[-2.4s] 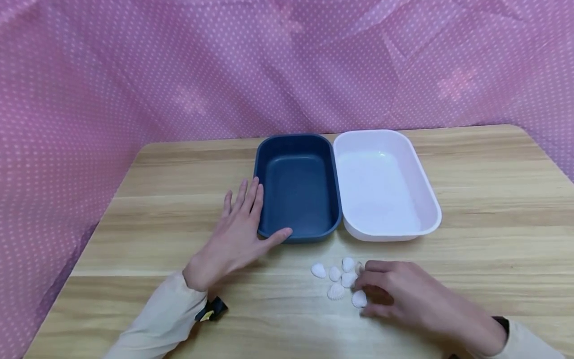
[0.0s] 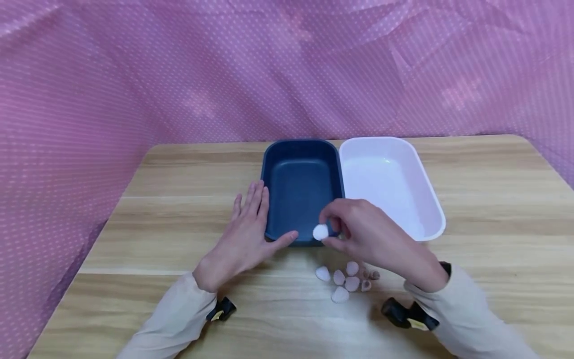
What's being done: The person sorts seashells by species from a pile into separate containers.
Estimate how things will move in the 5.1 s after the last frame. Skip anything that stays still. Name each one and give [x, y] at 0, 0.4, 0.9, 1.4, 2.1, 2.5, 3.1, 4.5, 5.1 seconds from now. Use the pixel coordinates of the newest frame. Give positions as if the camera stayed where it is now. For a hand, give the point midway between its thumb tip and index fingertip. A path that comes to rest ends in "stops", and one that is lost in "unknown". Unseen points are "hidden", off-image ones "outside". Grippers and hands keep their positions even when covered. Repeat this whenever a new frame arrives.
white clam shell: [320, 232] [322, 210] [318, 209] [328, 227] stops
white clam shell: [352, 283] [352, 283] [352, 283] [352, 283] [352, 283] [349, 283] [349, 282] [305, 217] [302, 224]
right hand: [320, 233] [320, 212] [318, 211] [326, 201] [343, 275] [342, 284] [344, 282] [302, 218] [309, 218]

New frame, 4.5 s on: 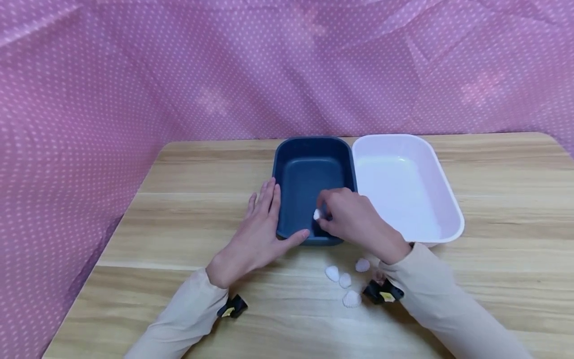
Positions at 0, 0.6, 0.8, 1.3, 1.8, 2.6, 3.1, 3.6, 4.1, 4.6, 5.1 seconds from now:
white clam shell: [352, 298] [352, 298] [352, 298] [352, 298] [352, 299] [360, 303] [357, 299] [341, 264] [319, 236] [316, 224] [315, 210]
right hand: [314, 215] [322, 215] [335, 237] [344, 285] [345, 298] [354, 305] [350, 301] [336, 268] [314, 238] [313, 226] [311, 212]

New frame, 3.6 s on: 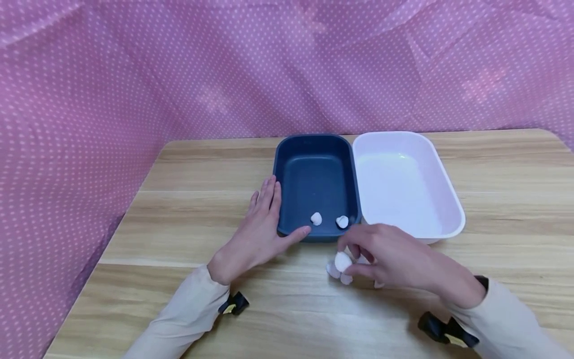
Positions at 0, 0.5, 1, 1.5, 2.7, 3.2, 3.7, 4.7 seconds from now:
white clam shell: [343, 261] [320, 233] [317, 221] [316, 207] [312, 196] stops
white clam shell: [362, 261] [362, 261] [362, 261] [362, 261] [362, 261] [362, 261] [363, 262] [360, 280]
right hand: [337, 265] [315, 236] [314, 224] [312, 209] [312, 196] [345, 219] [359, 267] [354, 281]

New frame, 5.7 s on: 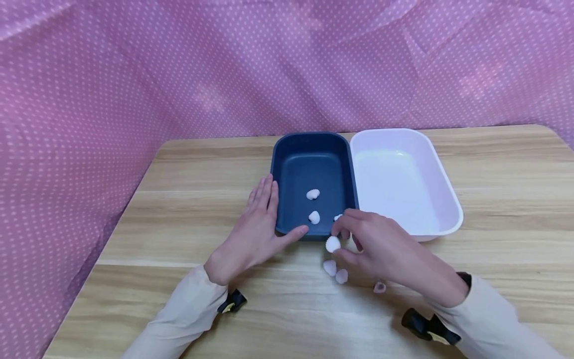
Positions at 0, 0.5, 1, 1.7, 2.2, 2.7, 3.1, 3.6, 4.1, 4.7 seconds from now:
white clam shell: [333, 243] [322, 226] [315, 219] [304, 215] [295, 215] stops
right hand: [330, 247] [321, 228] [313, 221] [299, 216] [291, 215] [294, 209] [312, 234] [323, 268] [328, 273] [333, 274]

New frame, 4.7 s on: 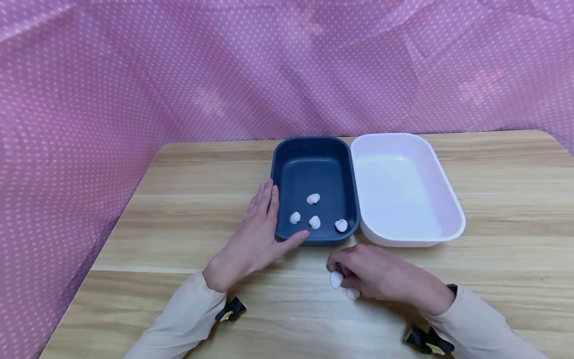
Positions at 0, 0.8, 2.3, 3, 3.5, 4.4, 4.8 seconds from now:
white clam shell: [336, 279] [334, 281] [316, 213] [298, 200] [289, 197] stops
right hand: [334, 280] [331, 282] [315, 214] [304, 204] [316, 206] [350, 266] [350, 291]

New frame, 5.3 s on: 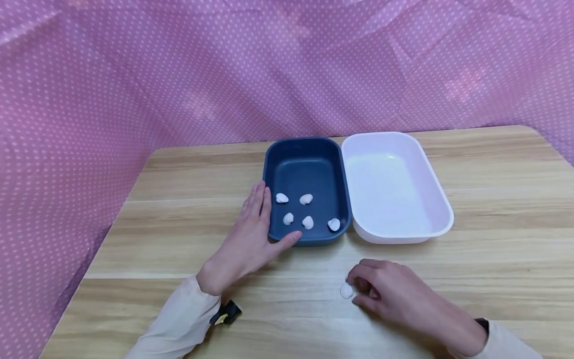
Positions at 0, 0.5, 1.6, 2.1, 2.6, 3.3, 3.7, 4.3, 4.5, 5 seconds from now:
white clam shell: [346, 290] [344, 292] [342, 293] [340, 293] [336, 270] [327, 213] [313, 207] stops
right hand: [347, 292] [343, 290] [337, 293] [336, 294] [333, 271] [327, 215] [312, 207] [312, 205] [310, 204] [343, 219]

